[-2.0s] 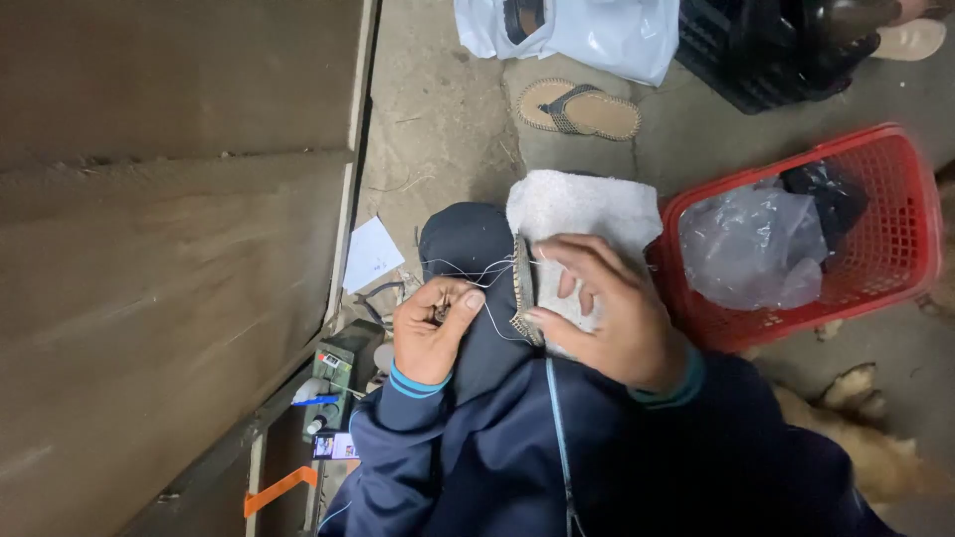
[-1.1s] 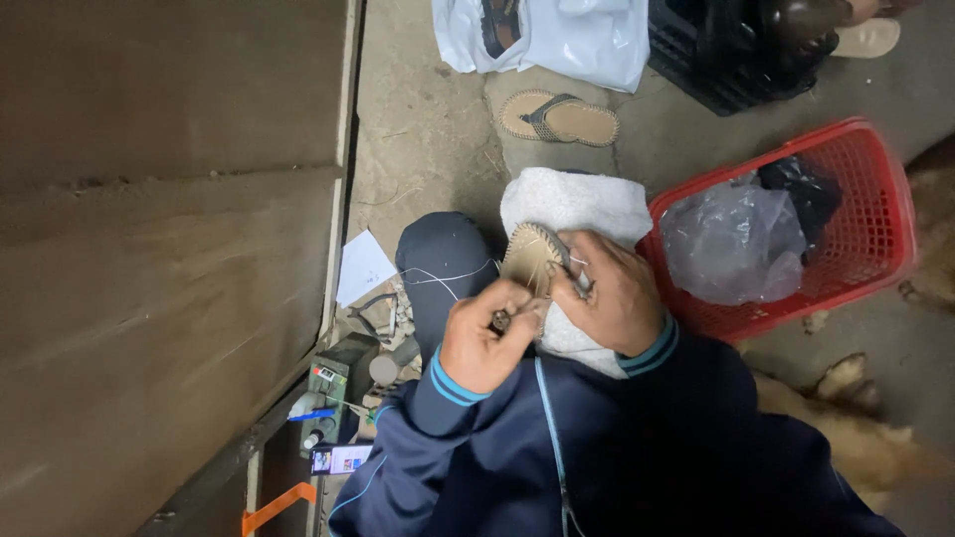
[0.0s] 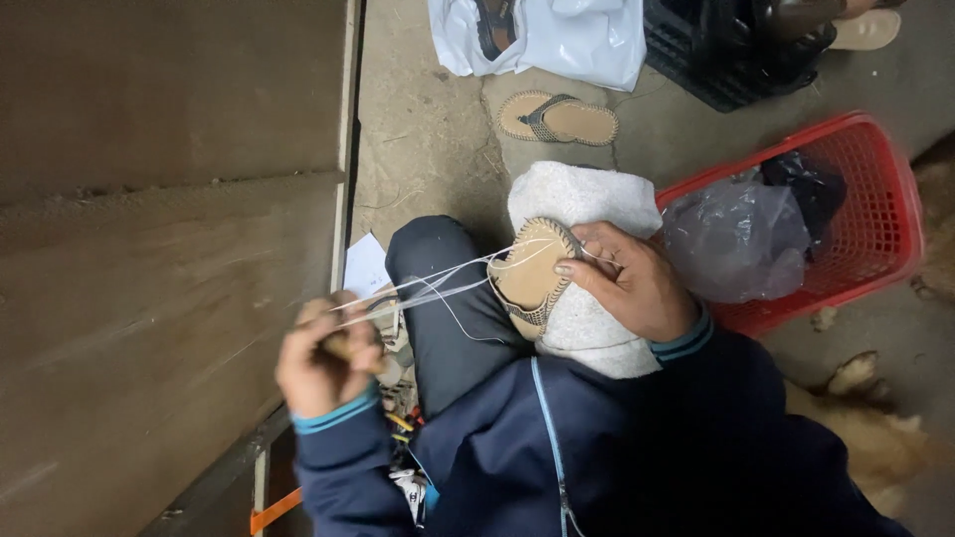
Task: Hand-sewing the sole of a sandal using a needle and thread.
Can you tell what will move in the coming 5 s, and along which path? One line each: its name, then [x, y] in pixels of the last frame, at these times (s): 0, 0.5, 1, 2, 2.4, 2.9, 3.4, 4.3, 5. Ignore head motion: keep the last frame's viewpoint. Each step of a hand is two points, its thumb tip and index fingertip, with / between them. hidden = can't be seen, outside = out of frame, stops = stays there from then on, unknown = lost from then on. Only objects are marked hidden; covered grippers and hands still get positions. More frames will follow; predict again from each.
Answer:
tan flip-flop sandal with woven strap: [534, 274] [537, 273] [537, 260] [534, 260] [537, 258] [542, 268] [565, 263] [571, 263] [573, 261]
wooden-handled sewing awl: [340, 343] [341, 323] [525, 308] [536, 307] [542, 307] [535, 319] [531, 308] [565, 249] [571, 243]
white thread: [448, 279] [459, 264] [447, 281] [447, 280] [451, 280] [452, 288] [447, 289] [442, 280] [436, 278]
left hand: [334, 323]/[333, 323] [352, 298]/[321, 282] [542, 281]/[552, 279] [537, 282]/[558, 265] [548, 283]/[561, 261] [553, 295]/[565, 301] [541, 301]/[566, 267] [563, 281]/[576, 244] [557, 270]/[574, 248]
right hand: [566, 265]/[569, 238] [572, 259]/[573, 231] [568, 267]/[576, 236] [571, 292]/[578, 228] [564, 284]/[607, 290] [557, 289]/[602, 302] [602, 237]/[628, 260] [577, 253]/[609, 267] [573, 252]/[605, 261]

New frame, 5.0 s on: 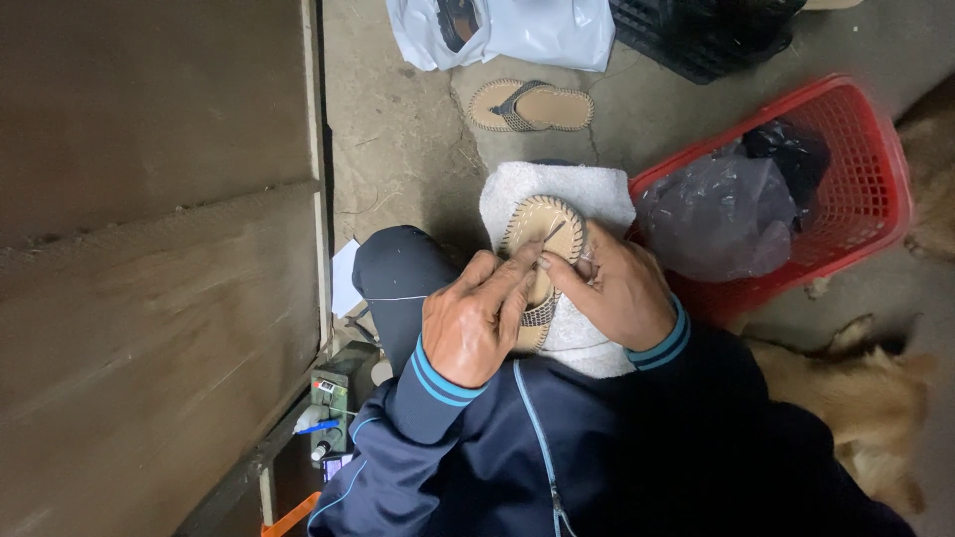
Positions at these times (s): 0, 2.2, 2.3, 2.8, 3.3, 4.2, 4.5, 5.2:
tan flip-flop sandal with woven strap: [539, 268] [461, 304] [461, 304] [473, 304] [472, 302] [465, 311] [467, 311] [489, 298]
wooden-handled sewing awl: [536, 249] [389, 298] [426, 286] [454, 269] [450, 258] [368, 323] [404, 312] [432, 304]
white thread: [400, 298] [497, 258] [500, 261] [500, 271] [490, 256] [417, 289] [431, 291] [460, 266]
left hand: [524, 279]/[540, 255] [433, 371]/[467, 341] [425, 299]/[429, 270] [458, 274]/[451, 287] [453, 262]/[448, 278] [383, 315]/[373, 339] [394, 306]/[423, 327] [466, 289]/[468, 281]
right hand: [543, 255]/[576, 261] [510, 264]/[507, 256] [522, 270]/[518, 262] [551, 281]/[538, 286] [509, 276]/[491, 237] [490, 270]/[470, 266] [568, 253]/[557, 240] [485, 279]/[499, 236]

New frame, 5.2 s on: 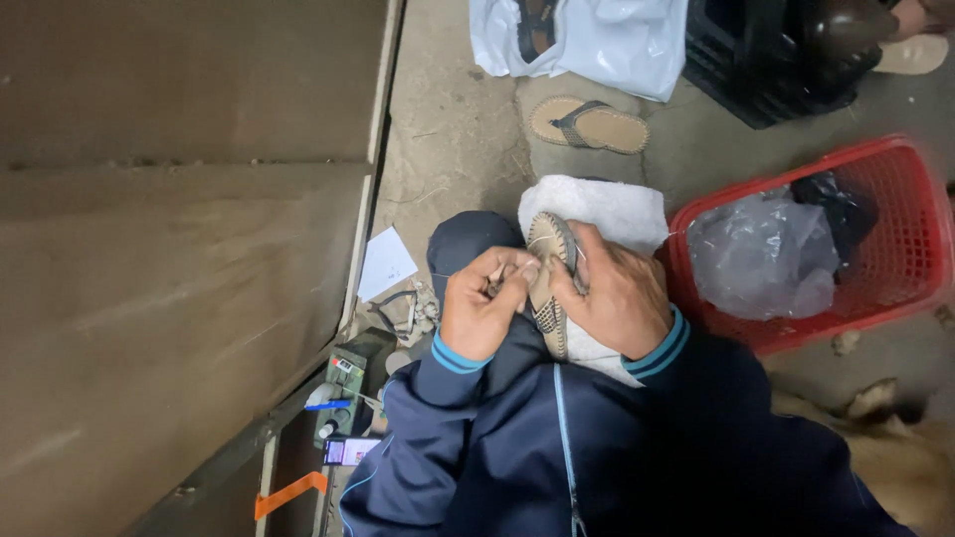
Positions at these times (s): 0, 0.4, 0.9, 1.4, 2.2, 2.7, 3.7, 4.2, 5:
tan flip-flop sandal with woven strap: [549, 283] [553, 278] [560, 283] [557, 279] [562, 274] [566, 267] [574, 264] [573, 266] [569, 273]
wooden-handled sewing awl: [495, 279] [529, 308] [532, 251] [348, 347] [545, 277] [557, 280] [561, 283] [557, 294] [561, 323]
white thread: [530, 246] [470, 284] [541, 222] [469, 271] [476, 278] [471, 284] [479, 276] [483, 278] [472, 299]
left hand: [531, 269]/[535, 261] [554, 284]/[534, 318] [549, 238]/[550, 230] [348, 325]/[352, 347] [548, 277]/[560, 265] [549, 281]/[570, 242] [569, 271]/[585, 245] [571, 276]/[589, 253] [576, 306]/[593, 286]
right hand: [552, 262]/[570, 224] [564, 258]/[568, 227] [568, 250]/[581, 225] [573, 256]/[585, 223] [591, 253]/[598, 238] [772, 203]/[767, 211] [695, 225]/[670, 242] [587, 287]/[608, 250] [593, 292]/[626, 299]

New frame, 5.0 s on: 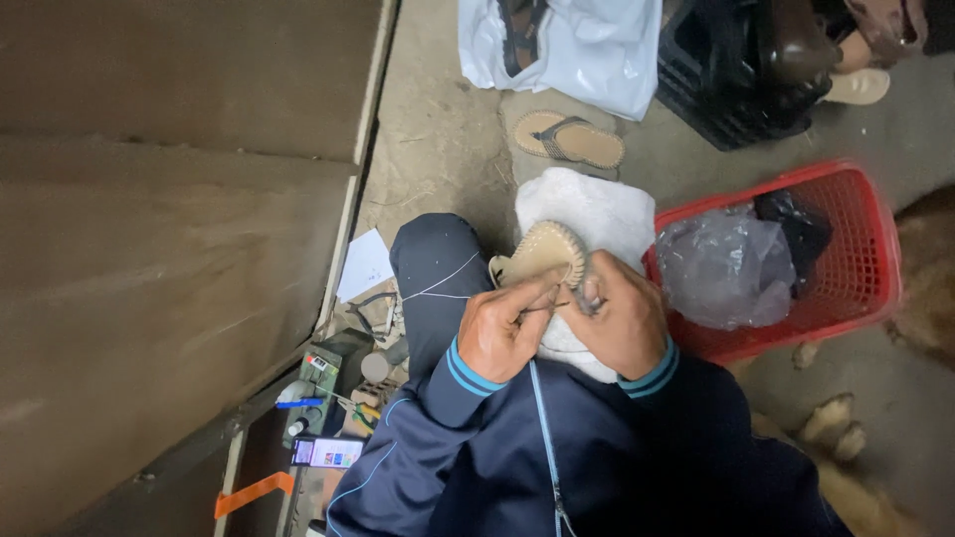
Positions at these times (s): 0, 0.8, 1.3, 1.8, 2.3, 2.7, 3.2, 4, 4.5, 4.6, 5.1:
tan flip-flop sandal with woven strap: [542, 265] [587, 366] [552, 414] [533, 439] [557, 266] [564, 226] [560, 250] [551, 255] [497, 264] [495, 265] [505, 269]
wooden-handled sewing awl: [531, 310] [484, 411] [491, 406] [465, 435] [440, 318] [479, 235] [557, 178] [542, 187] [472, 213] [472, 212] [488, 204]
white thread: [448, 286] [550, 351] [418, 350] [400, 369] [488, 272] [529, 202] [567, 187] [552, 193] [472, 252] stops
left hand: [547, 294]/[563, 276] [530, 406]/[515, 406] [531, 407]/[514, 410] [507, 435]/[489, 434] [462, 324]/[448, 308] [479, 244]/[486, 216] [546, 201]/[559, 181] [526, 206]/[545, 188] [449, 229]/[473, 212] [447, 224]/[473, 211] [465, 216]/[496, 201]
right hand: [564, 285]/[595, 293] [612, 393]/[609, 360] [550, 444]/[557, 408] [525, 464]/[543, 443] [552, 247]/[573, 231] [572, 188]/[589, 168] [565, 205]/[569, 204] [543, 209]/[564, 200] [487, 232]/[508, 225] [488, 234]/[507, 229] [495, 225]/[520, 222]

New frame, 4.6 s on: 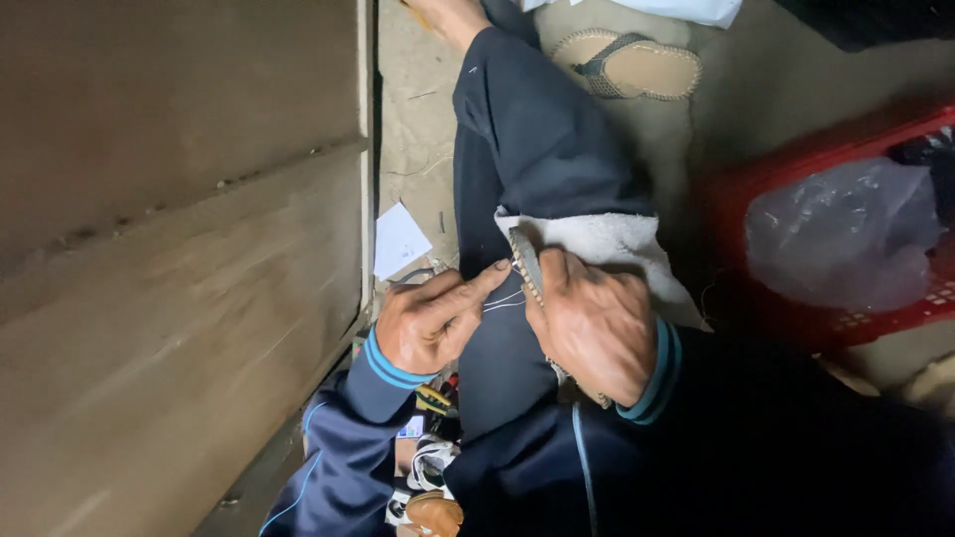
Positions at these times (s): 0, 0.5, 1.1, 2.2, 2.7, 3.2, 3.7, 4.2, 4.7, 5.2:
tan flip-flop sandal with woven strap: [537, 301] [549, 304] [552, 321] [531, 317] [535, 318] [542, 317] [539, 322] [539, 319] [545, 317] [550, 316]
wooden-handled sewing awl: [501, 272] [521, 259] [505, 275] [475, 257] [484, 259] [484, 251] [443, 273] [457, 268] [465, 277] [473, 331]
white thread: [503, 301] [503, 301] [503, 301] [543, 270] [521, 239] [485, 309] [486, 308] [483, 254] [498, 230] [500, 276]
left hand: [473, 291]/[503, 272] [494, 277]/[530, 256] [503, 286]/[521, 269] [483, 252]/[491, 251] [495, 259]/[504, 246] [497, 254]/[493, 253] [473, 269]/[439, 289] [438, 259]/[469, 294] [493, 262]/[489, 254] [495, 302]/[487, 336]
right hand: [525, 284]/[548, 271] [532, 272]/[564, 260] [525, 307]/[556, 276] [592, 288]/[574, 283] [537, 252]/[521, 233] [550, 258]/[492, 229] [529, 252]/[493, 256] [622, 196]/[604, 176] [511, 264]/[512, 209] [517, 268]/[533, 238]

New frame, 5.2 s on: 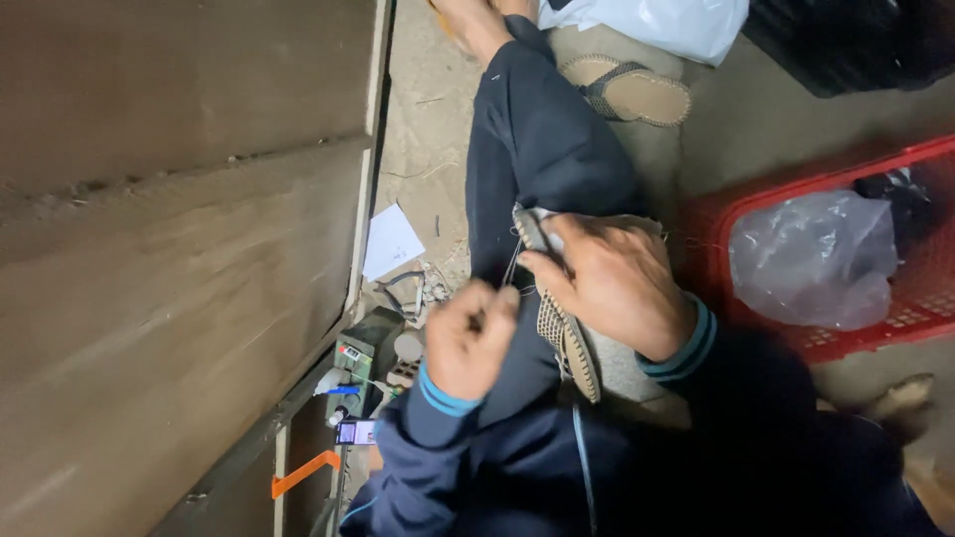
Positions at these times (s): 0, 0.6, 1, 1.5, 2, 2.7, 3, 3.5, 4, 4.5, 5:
tan flip-flop sandal with woven strap: [555, 307] [568, 304] [568, 305] [561, 305] [561, 305] [561, 305] [561, 303] [568, 303] [577, 305] [647, 316] [647, 311]
wooden-handled sewing awl: [483, 315] [505, 236] [449, 298] [319, 368] [355, 364] [474, 282] [502, 268] [516, 270] [524, 290] [571, 293] [627, 250]
white thread: [512, 264] [513, 212] [503, 261] [437, 285] [448, 269] [492, 261] [585, 224] [606, 267] [553, 262] [536, 264] [533, 259]
left hand: [506, 288]/[497, 321] [529, 232]/[513, 222] [449, 296]/[460, 300] [311, 346]/[319, 371] [371, 349]/[370, 369] [491, 268]/[477, 238] [531, 243]/[539, 234] [541, 244]/[556, 234] [545, 271]/[559, 254] [579, 309]/[588, 266] [616, 278]/[628, 251]
right hand: [532, 254]/[548, 228] [557, 253]/[597, 257] [562, 250]/[596, 258] [775, 173]/[789, 185] [597, 230]/[585, 197] [621, 208]/[597, 257] [565, 244]/[574, 224] [570, 282]/[592, 253] [576, 290]/[589, 268] [661, 272]/[658, 274] [646, 267]/[648, 245]

